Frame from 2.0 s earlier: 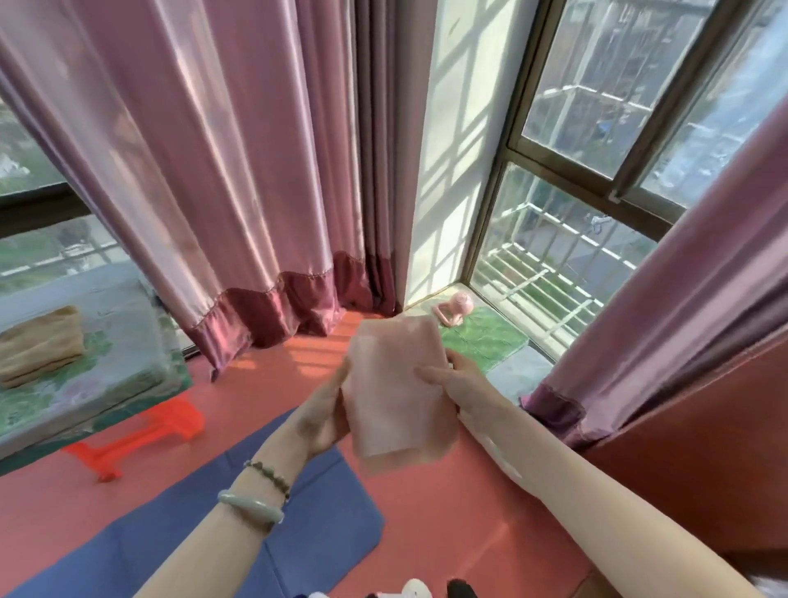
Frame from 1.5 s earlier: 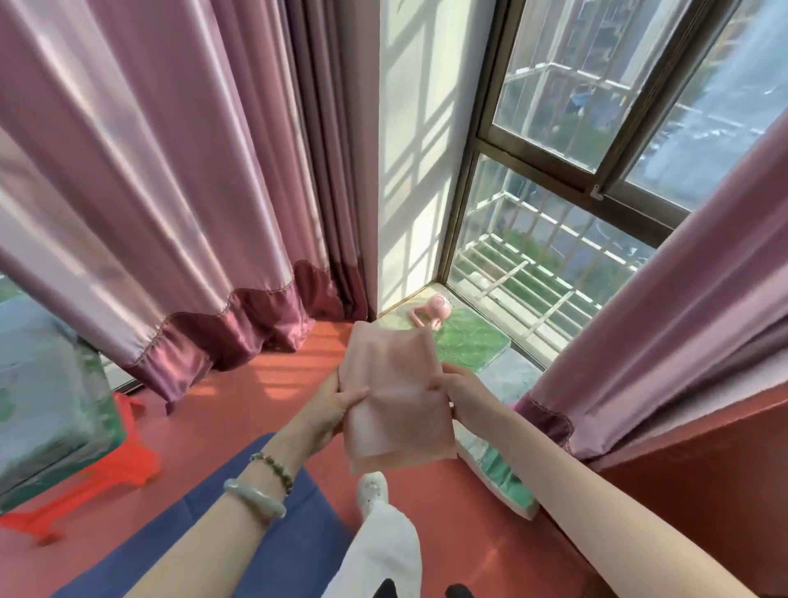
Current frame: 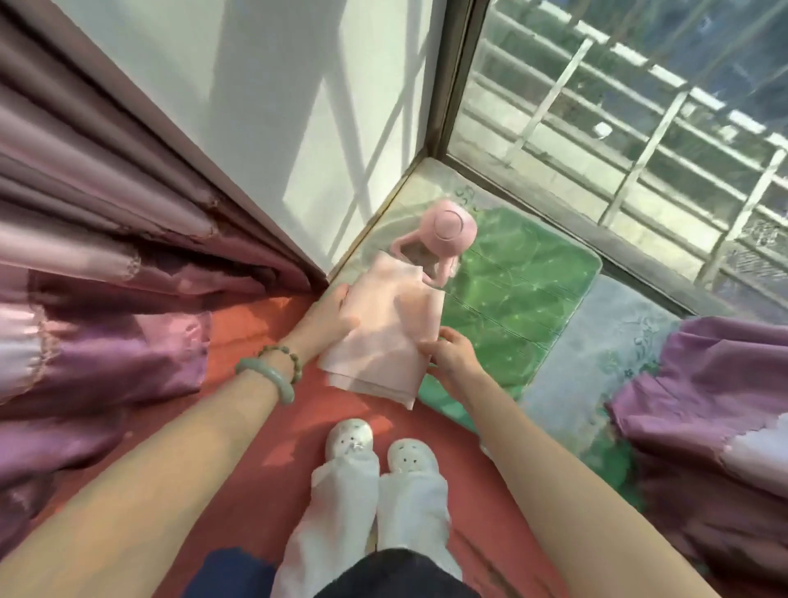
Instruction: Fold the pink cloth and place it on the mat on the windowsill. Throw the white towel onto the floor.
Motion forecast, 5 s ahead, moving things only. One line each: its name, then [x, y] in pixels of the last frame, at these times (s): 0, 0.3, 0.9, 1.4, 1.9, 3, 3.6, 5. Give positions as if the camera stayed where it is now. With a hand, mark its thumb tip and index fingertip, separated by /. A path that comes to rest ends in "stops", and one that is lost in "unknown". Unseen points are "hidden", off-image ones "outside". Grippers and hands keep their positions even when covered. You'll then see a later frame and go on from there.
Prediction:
left hand: [360, 322]/[354, 309] [356, 306]/[358, 297] [352, 312]/[343, 283] unknown
right hand: [416, 349]/[418, 335] [399, 333]/[401, 326] [416, 339]/[432, 319] unknown

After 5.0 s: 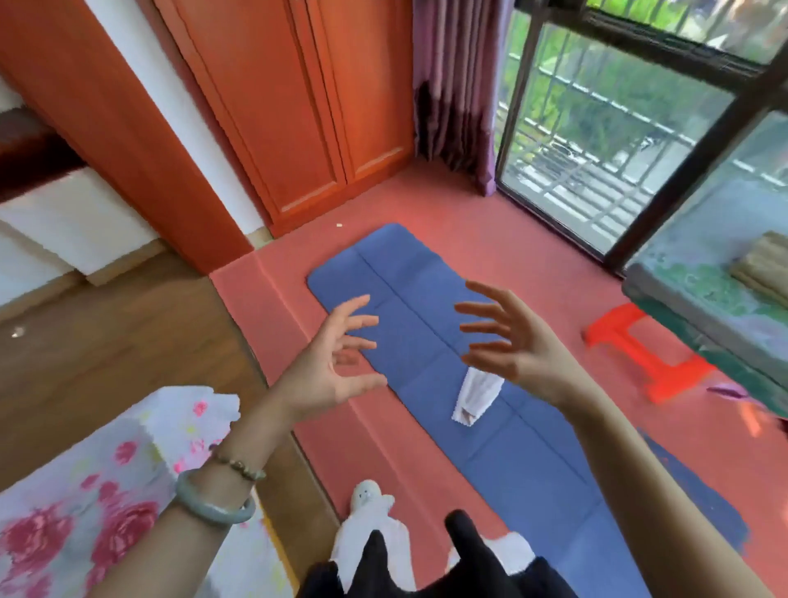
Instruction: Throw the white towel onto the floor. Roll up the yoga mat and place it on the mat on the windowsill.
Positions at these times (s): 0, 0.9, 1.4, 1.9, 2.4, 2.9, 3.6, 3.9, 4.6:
white striped towel: [478, 392] [478, 392] [478, 392] [477, 397] [496, 372] [505, 352] [540, 300] stops
left hand: [391, 382]/[372, 299] [455, 333]/[458, 310] [465, 376]/[462, 365] [469, 389]/[465, 379] [480, 353]/[479, 353] [488, 326]/[489, 328] [495, 320]/[494, 307] [484, 303]/[486, 286] [342, 194]/[346, 169]
right hand: [464, 357]/[463, 288] [523, 357]/[536, 343] [495, 385]/[501, 383] [487, 393]/[494, 395] [511, 377]/[509, 374] [524, 353]/[523, 350] [526, 339]/[537, 331] [524, 322]/[537, 309] [441, 201]/[450, 168]

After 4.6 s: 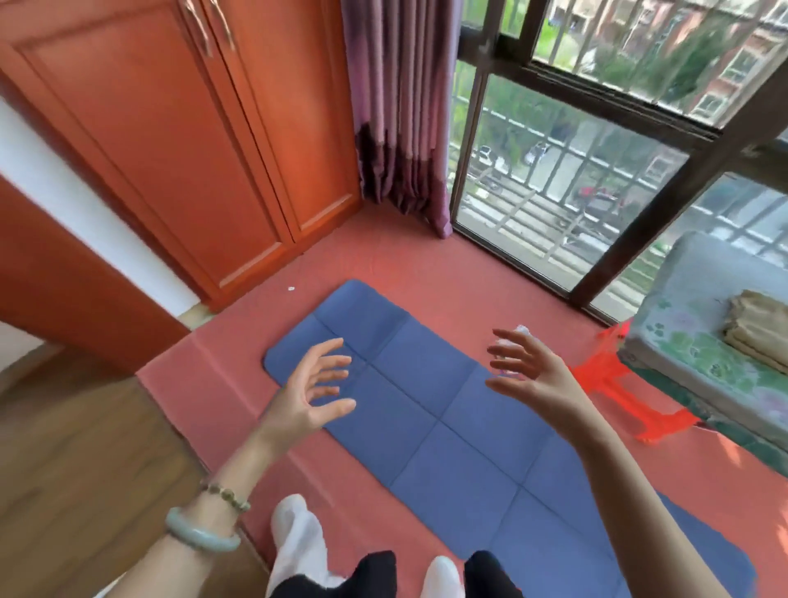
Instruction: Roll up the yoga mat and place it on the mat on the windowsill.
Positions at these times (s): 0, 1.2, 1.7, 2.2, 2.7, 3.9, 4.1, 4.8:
blue and green yoga mat: [480, 454] [480, 454] [480, 454] [480, 454] [480, 454] [480, 454] [480, 454] [412, 380]
left hand: [355, 404]/[346, 345] [157, 171]/[166, 135] [209, 130]/[230, 101] [237, 127]/[262, 105] [280, 132]/[306, 123] [351, 253]/[364, 254] [348, 287]/[359, 294] [308, 301]/[321, 313]
right hand: [487, 384]/[490, 334] [237, 188]/[249, 149] [254, 160]/[277, 133] [232, 169]/[258, 152] [252, 180]/[269, 168] [337, 265]/[349, 263] [347, 286]/[357, 285] [332, 327]/[339, 331]

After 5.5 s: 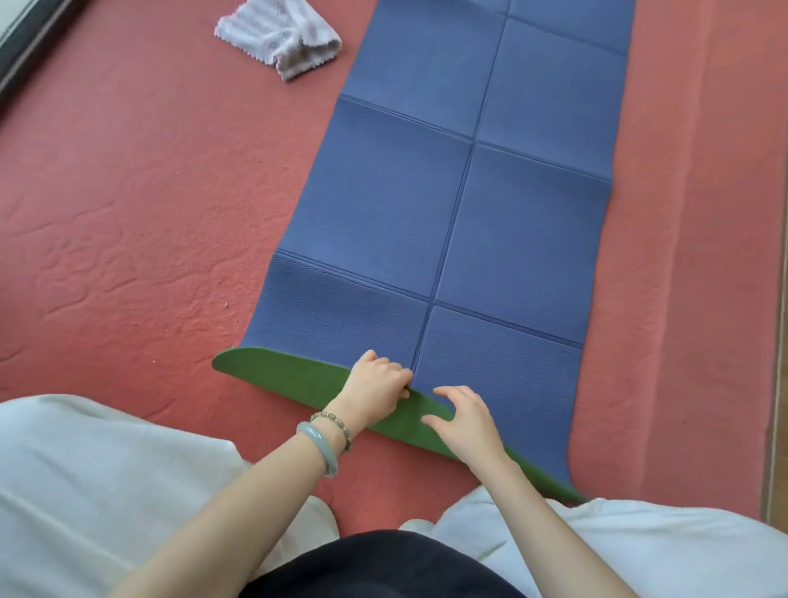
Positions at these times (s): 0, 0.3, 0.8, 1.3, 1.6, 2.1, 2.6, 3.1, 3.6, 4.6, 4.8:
blue and green yoga mat: [458, 197] [456, 214] [447, 248] [444, 268] [442, 274] [443, 276] [440, 282] [438, 284] [443, 277] [449, 245] [452, 239]
left hand: [402, 386]/[397, 381] [385, 409]/[392, 384] [351, 438]/[375, 401] [329, 446]/[354, 431] [311, 456]/[351, 436] [354, 417]/[350, 408] [364, 420]/[362, 414] [375, 406]/[370, 392] [380, 394]/[368, 372] [375, 374]/[380, 346] [387, 348]/[381, 334]
right hand: [424, 414]/[433, 387] [444, 411]/[448, 386] [421, 478]/[441, 435] [457, 498]/[435, 460] [446, 499]/[437, 462] [438, 446]/[450, 448] [439, 438]/[459, 436] [426, 441]/[442, 431] [440, 402]/[456, 394] [444, 377]/[446, 353] [452, 367]/[461, 339]

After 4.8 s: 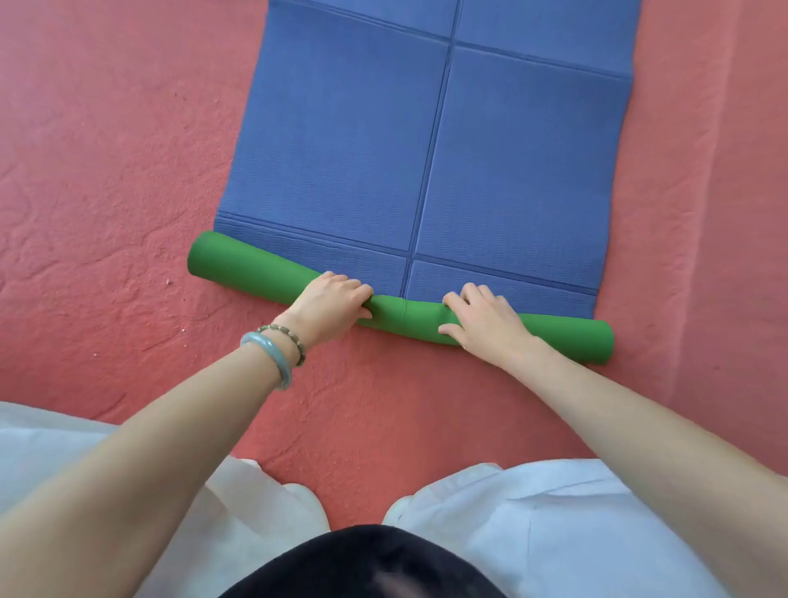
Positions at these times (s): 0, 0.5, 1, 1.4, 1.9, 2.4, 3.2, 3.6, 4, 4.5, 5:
blue and green yoga mat: [427, 173] [435, 146] [437, 128] [441, 114] [449, 98] [448, 78] [441, 109] [444, 74] [445, 70] [448, 70] [452, 59]
left hand: [362, 315]/[353, 300] [360, 323]/[361, 284] [375, 278]/[375, 252] [373, 285]/[369, 237] [360, 252]/[382, 217] [341, 273]/[376, 219] [369, 264]/[373, 217] [380, 254]/[363, 214] [358, 255]/[364, 202] [369, 234]/[365, 193] [367, 232]/[376, 174]
right hand: [438, 332]/[448, 297] [468, 325]/[457, 284] [464, 323]/[472, 264] [438, 294]/[462, 253] [440, 289]/[462, 251] [441, 287]/[465, 250] [474, 299]/[470, 236] [462, 271]/[456, 220] [465, 265]/[460, 223] [500, 291]/[490, 216] [492, 245]/[475, 193]

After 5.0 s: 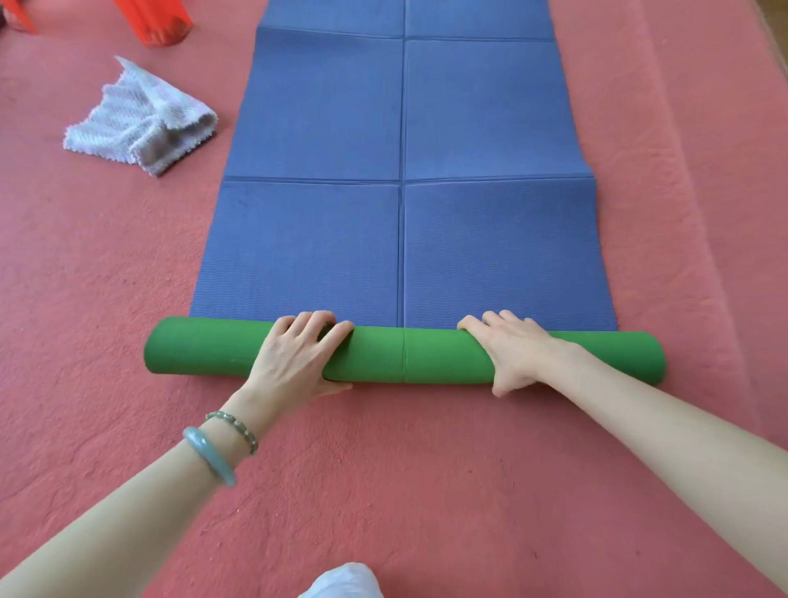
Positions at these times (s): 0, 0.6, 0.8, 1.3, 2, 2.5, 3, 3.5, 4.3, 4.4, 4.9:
blue and green yoga mat: [403, 203] [401, 196] [400, 196] [399, 260] [399, 258] [399, 260] [398, 254] [397, 247] [398, 235] [398, 234] [396, 220]
left hand: [343, 394]/[342, 328] [338, 383]/[334, 320] [337, 383]/[344, 313] [332, 471]/[332, 407] [331, 465]/[340, 399] [333, 470]/[329, 405] [346, 455]/[339, 378] [343, 430]/[351, 362] [346, 402]/[345, 335] [346, 397]/[343, 337] [348, 381]/[341, 327]
right hand: [493, 384]/[459, 325] [504, 364]/[478, 313] [501, 359]/[478, 318] [510, 471]/[491, 431] [505, 472]/[469, 398] [507, 488]/[464, 387] [479, 443]/[447, 368] [479, 416]/[445, 338] [491, 390]/[454, 330] [493, 389]/[453, 330] [488, 373]/[461, 300]

